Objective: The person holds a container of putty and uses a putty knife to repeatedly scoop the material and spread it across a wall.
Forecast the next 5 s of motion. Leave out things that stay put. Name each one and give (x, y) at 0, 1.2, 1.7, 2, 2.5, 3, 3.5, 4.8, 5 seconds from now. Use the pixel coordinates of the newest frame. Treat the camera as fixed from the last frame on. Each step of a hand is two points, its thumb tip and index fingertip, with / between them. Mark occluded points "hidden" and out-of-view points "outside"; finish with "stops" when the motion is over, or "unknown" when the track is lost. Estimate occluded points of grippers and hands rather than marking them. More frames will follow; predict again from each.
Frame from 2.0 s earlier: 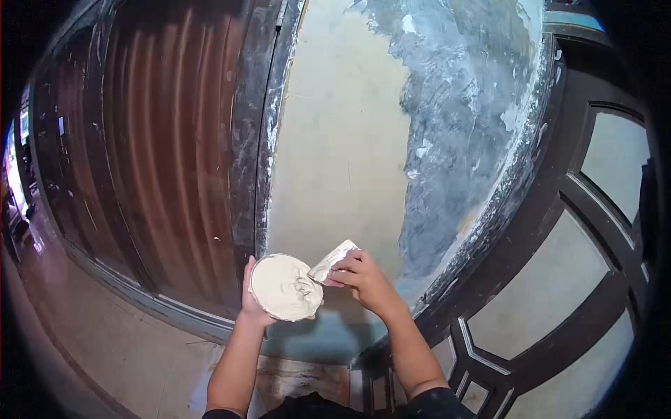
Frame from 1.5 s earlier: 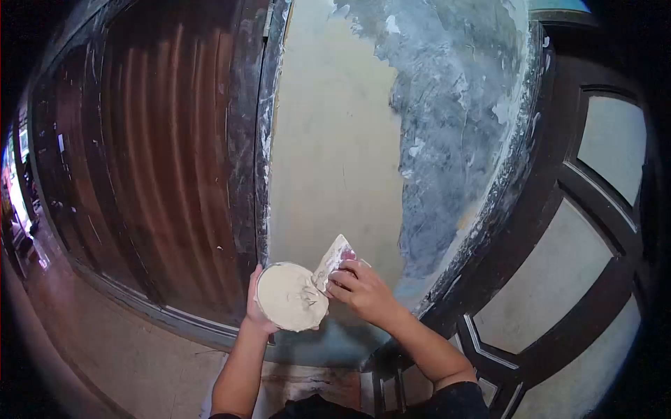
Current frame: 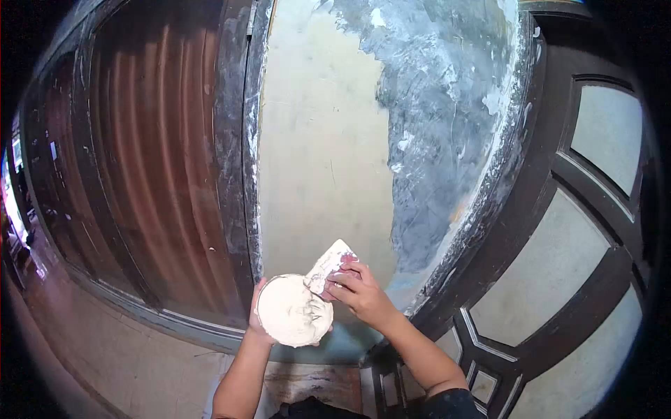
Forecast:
round container of putty: (295, 310) (301, 296) (301, 278) (303, 275) (304, 276) (303, 274) (295, 278) (277, 294) (278, 294)
red putty knife: (330, 269) (377, 206) (413, 74) (408, 68) (404, 77) (409, 68) (406, 72) (400, 90) (412, 69)
left hand: (259, 277)/(305, 278) (259, 275)/(303, 267) (253, 262)/(297, 248) (257, 261)/(301, 244) (258, 262)/(298, 246) (254, 261)/(299, 242) (247, 266)/(295, 248) (229, 284)/(274, 264) (228, 286)/(271, 263)
right hand: (339, 295)/(328, 286) (398, 211)/(394, 198) (400, 78)/(418, 65) (400, 68)/(416, 56) (394, 74)/(409, 57) (401, 64)/(415, 53) (395, 71)/(412, 55) (388, 83)/(407, 66) (402, 58)/(422, 52)

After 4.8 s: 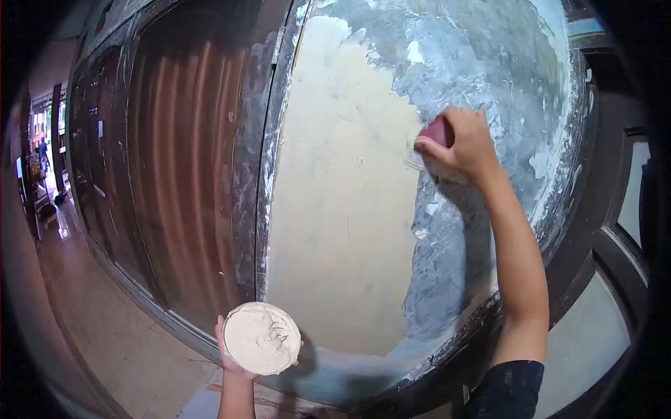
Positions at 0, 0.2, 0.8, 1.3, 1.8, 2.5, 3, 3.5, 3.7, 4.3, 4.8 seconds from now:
round container of putty: (262, 338) (264, 339) (263, 338) (263, 338) (277, 339) (258, 357) (270, 352) (276, 356) (285, 361) (292, 364) (293, 364)
red putty knife: (434, 142) (451, 118) (433, 135) (444, 107) (379, 242) (333, 313) (327, 342) (337, 349) (333, 353) (333, 358) (326, 364)
left hand: (217, 316)/(267, 309) (216, 317)/(265, 307) (218, 315)/(266, 308) (217, 314)/(263, 306) (234, 311)/(286, 306) (218, 325)/(265, 326) (240, 320)/(284, 330) (244, 315)/(297, 336) (252, 320)/(302, 338) (262, 322)/(311, 344) (259, 325)/(310, 341)
right hand: (421, 133)/(445, 114) (439, 104)/(464, 98) (417, 132)/(443, 114) (430, 92)/(462, 87) (362, 239)/(383, 218) (336, 314)/(344, 307) (336, 359)/(321, 349) (347, 369)/(330, 359) (343, 374)/(329, 365) (339, 379)/(323, 370) (344, 383)/(327, 374)

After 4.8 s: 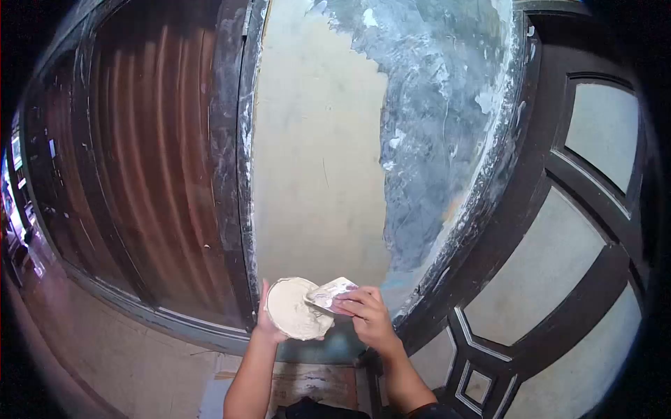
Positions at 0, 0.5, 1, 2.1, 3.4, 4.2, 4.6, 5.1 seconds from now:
round container of putty: (300, 308) (290, 321) (294, 316) (288, 303) (296, 304) (329, 253) stops
red putty knife: (332, 295) (367, 297) (410, 210) (401, 138) (393, 165) (388, 205) (382, 216) (383, 225)
left hand: (260, 278)/(310, 282) (247, 299)/(297, 293) (246, 301)/(297, 287) (243, 288)/(286, 275) (249, 289)/(299, 275) (273, 229)/(335, 217) (266, 229)/(319, 212) (271, 227)/(321, 213)
right hand: (352, 311)/(336, 304) (377, 300)/(376, 293) (409, 205)/(421, 194) (397, 134)/(410, 120) (387, 156)/(401, 141) (405, 232)/(388, 226) (402, 256)/(386, 249) (397, 259)/(385, 249)

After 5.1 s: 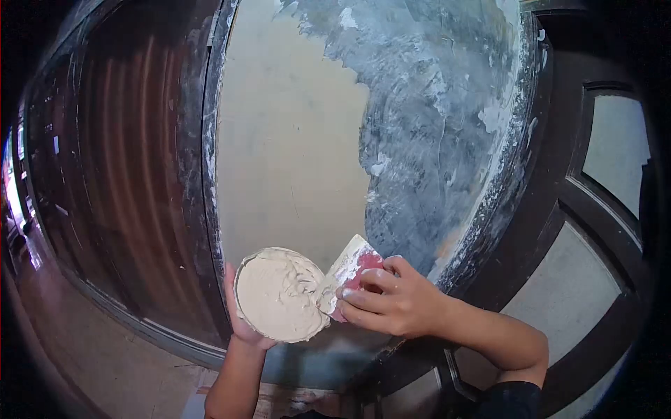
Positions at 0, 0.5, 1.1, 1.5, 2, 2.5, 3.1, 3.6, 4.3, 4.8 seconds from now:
round container of putty: (282, 295) (284, 297) (273, 297) (256, 299) (251, 300) (238, 307) (234, 306) (233, 310) stops
red putty knife: (348, 275) (351, 270) (395, 153) (388, 153) (388, 138) (390, 133) (391, 113) (385, 144) (398, 144) (389, 159)
left hand: (224, 265)/(280, 253) (225, 269)/(281, 255) (216, 269)/(276, 258) (200, 274)/(256, 261) (195, 278)/(249, 263) (181, 286)/(230, 269) (179, 287)/(226, 269) (177, 289)/(229, 271) (184, 293)/(239, 279) (175, 296)/(228, 275)
right hand: (362, 316)/(347, 305) (369, 294)/(353, 284) (391, 140)/(403, 125) (381, 143)/(396, 128) (380, 128)/(398, 115) (383, 118)/(403, 110) (385, 99)/(408, 94) (380, 129)/(399, 117) (393, 125)/(412, 119) (379, 138)/(401, 124)

